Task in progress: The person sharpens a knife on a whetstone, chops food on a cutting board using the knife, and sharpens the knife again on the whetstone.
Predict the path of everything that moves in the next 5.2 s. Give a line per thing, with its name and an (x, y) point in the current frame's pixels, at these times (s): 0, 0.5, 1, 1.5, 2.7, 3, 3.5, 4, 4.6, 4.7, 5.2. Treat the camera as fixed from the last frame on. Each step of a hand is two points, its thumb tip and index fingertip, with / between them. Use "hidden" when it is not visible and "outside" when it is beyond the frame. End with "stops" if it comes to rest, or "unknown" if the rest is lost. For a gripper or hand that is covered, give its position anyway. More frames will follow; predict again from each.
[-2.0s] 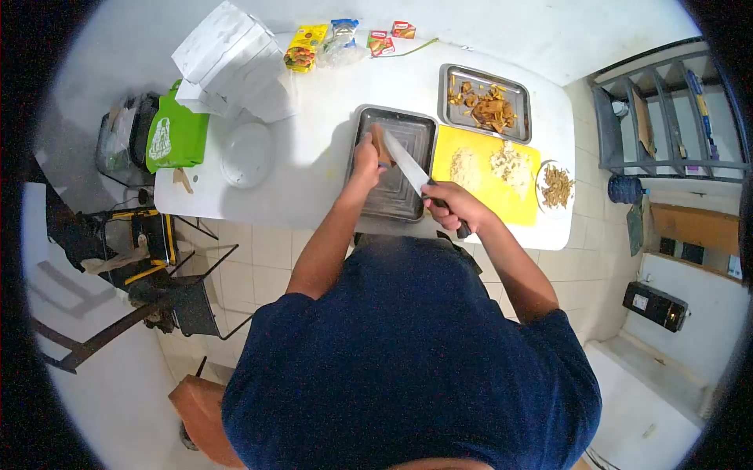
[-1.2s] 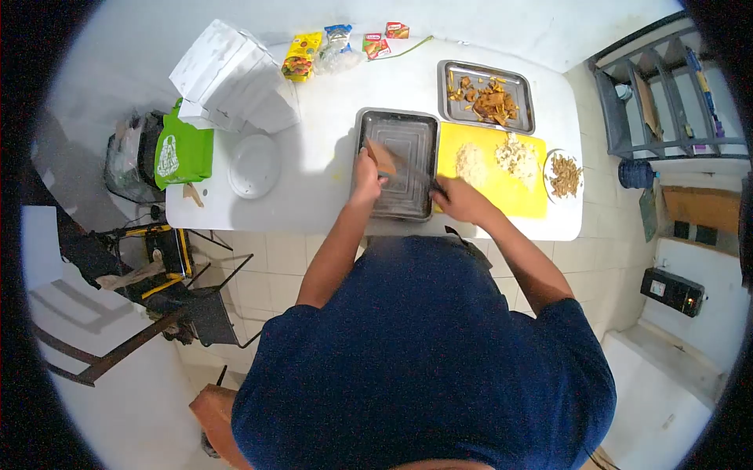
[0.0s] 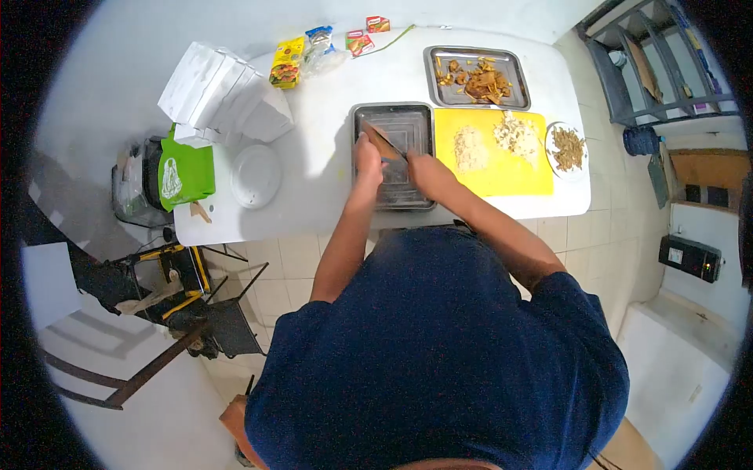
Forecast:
kitchen knife with black handle: (394, 145) (395, 144) (394, 148) (397, 145) (418, 163) (408, 146) (434, 160) (424, 162) (405, 165) (410, 162) (403, 165)
orange-brown whetstone: (382, 143) (383, 136) (378, 132) (381, 132) (350, 126) (373, 136) (344, 137) (359, 156) (352, 160) (351, 158) (361, 139)
left hand: (364, 133)/(374, 133) (358, 127)/(367, 127) (355, 125)/(366, 126) (357, 126)/(366, 126) (335, 122)/(348, 120) (363, 131)/(380, 132) (346, 130)/(364, 130) (358, 151)/(372, 153) (365, 171)/(359, 168) (368, 169)/(359, 164) (381, 159)/(362, 152)
right hand: (412, 166)/(415, 161) (411, 164)/(412, 161) (419, 167)/(415, 161) (422, 163)/(422, 160) (433, 181)/(438, 179) (417, 151)/(425, 174) (442, 169)/(457, 184) (425, 171)/(430, 183) (401, 181)/(412, 177) stops

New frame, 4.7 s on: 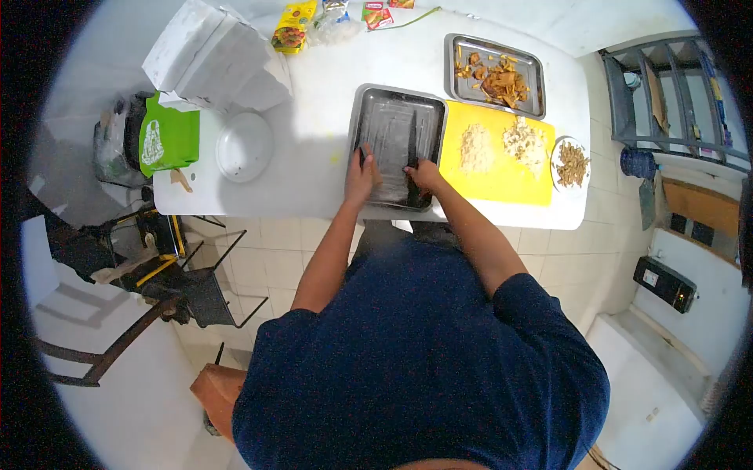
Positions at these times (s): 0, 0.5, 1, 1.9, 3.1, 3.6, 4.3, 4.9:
kitchen knife with black handle: (413, 153) (404, 154) (418, 143) (406, 153) (413, 136) (418, 157) (427, 163) (438, 162)
orange-brown whetstone: (368, 164) (380, 141) (390, 132) (390, 123) (368, 130) stops
left hand: (369, 157)/(359, 148) (384, 147)/(364, 136) (396, 147)/(373, 131) (374, 130)/(371, 129) (408, 139)/(405, 141) (398, 129)/(397, 135) (374, 113)/(382, 113) (399, 117)/(406, 105)
right hand: (404, 170)/(416, 166) (403, 167)/(413, 170) (416, 160)/(425, 160) (409, 169)/(417, 165) (420, 157)/(418, 160) (431, 175)/(429, 180) (443, 177)/(439, 183) (453, 165)/(445, 186)

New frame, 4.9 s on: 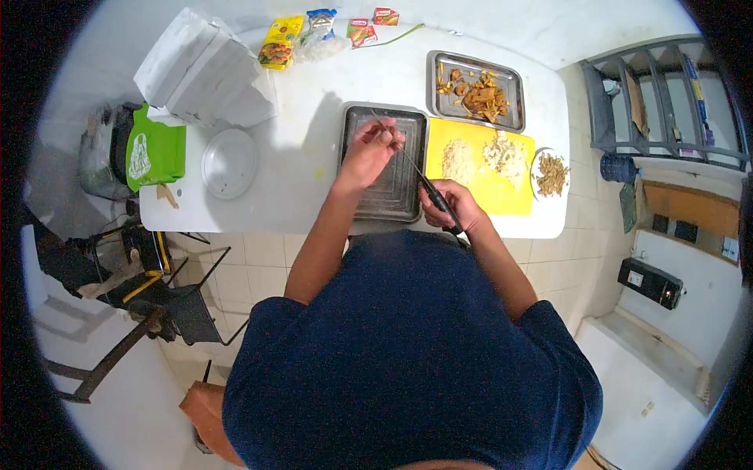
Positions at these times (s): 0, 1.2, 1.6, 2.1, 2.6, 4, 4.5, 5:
kitchen knife with black handle: (422, 180) (406, 172) (390, 166) (385, 172) (386, 167) (379, 164) (376, 146) (389, 146)
orange-brown whetstone: (362, 155) (362, 155) (357, 159) (356, 154) (347, 146) (336, 155) (335, 129) (339, 124)
left hand: (384, 136)/(391, 125) (368, 158)/(355, 146) (374, 182)/(361, 162) (368, 182)/(359, 171) (376, 188)/(359, 171) (378, 186)/(361, 172) (374, 167)/(360, 151) (375, 168)/(360, 154)
right hand: (436, 182)/(429, 203) (416, 188)/(421, 196) (395, 175)/(402, 181) (390, 179)/(395, 176) (390, 177)/(397, 175) (386, 187)/(387, 167) (384, 164)/(382, 148) (394, 162)/(395, 151)

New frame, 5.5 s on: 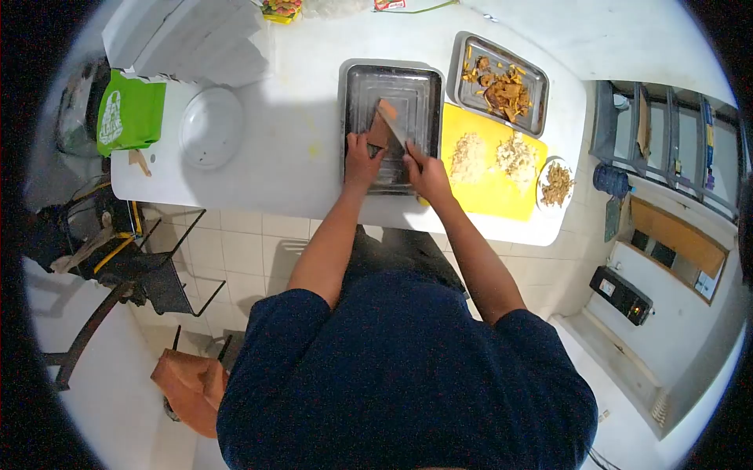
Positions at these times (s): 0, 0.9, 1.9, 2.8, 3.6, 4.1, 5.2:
kitchen knife with black handle: (401, 139) (400, 140) (405, 147) (401, 164) (396, 132) (397, 129) (390, 109)
right hand: (406, 158)/(406, 144) (408, 164)/(408, 149) (412, 166)/(414, 156) (413, 181)/(412, 170) (405, 153)/(408, 140) (401, 148)/(403, 135) (393, 121)/(398, 123)

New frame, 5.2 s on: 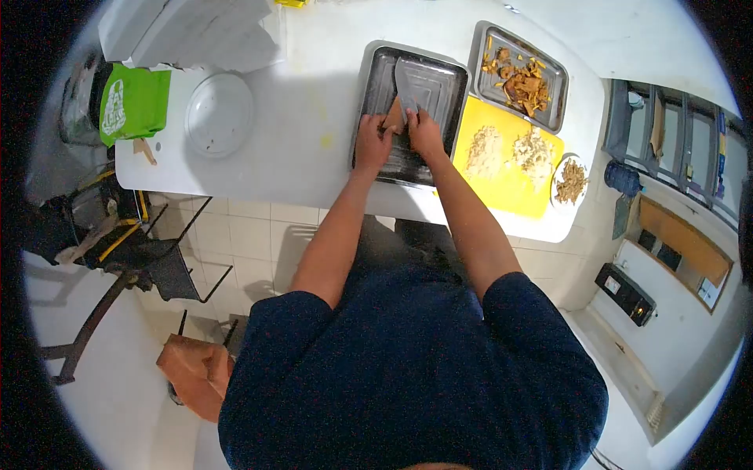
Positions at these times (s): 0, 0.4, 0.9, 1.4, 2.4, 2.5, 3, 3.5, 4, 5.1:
kitchen knife with black handle: (407, 99) (406, 109) (436, 140) (420, 140) (410, 103) (413, 113) (408, 102) (432, 143) (446, 148) (411, 150)
orange-brown whetstone: (395, 114) (401, 115) (405, 111) (404, 112) (402, 115) (403, 113) (403, 115) (407, 114) (406, 122) (403, 137)
left hand: (394, 128)/(383, 119) (397, 125)/(388, 126) (396, 125)/(387, 128) (393, 125)/(388, 129) (395, 126)/(389, 127) (394, 125)/(388, 127) (396, 125)/(388, 127) (393, 125)/(387, 128) (406, 139)/(391, 127) (392, 137)/(405, 136)
right hand: (410, 111)/(415, 113) (414, 118)/(421, 124) (439, 156)/(444, 163) (423, 154)/(431, 162) (413, 116)/(421, 124) (415, 128)/(421, 136) (412, 115)/(417, 123) (435, 154)/(443, 165) (454, 164)/(456, 172) (412, 152)/(414, 171)

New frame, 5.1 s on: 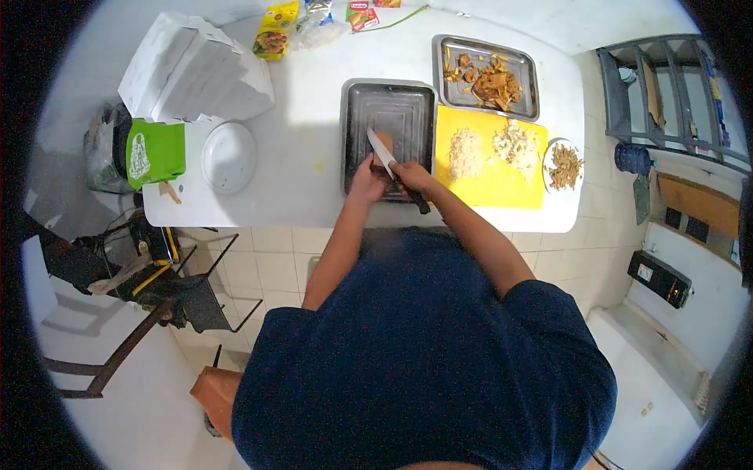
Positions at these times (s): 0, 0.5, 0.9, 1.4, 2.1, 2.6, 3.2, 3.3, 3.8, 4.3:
kitchen knife with black handle: (389, 162) (390, 157) (402, 165) (399, 163) (392, 166) (407, 160) (408, 159) (397, 166) (406, 158) (403, 160)
left hand: (371, 154)/(384, 151) (362, 159)/(377, 164) stops
right hand: (390, 164)/(396, 181) (394, 163)/(404, 178) (404, 167)/(418, 181) (408, 165)/(420, 184) (402, 166)/(414, 182) (410, 161)/(421, 176) stops

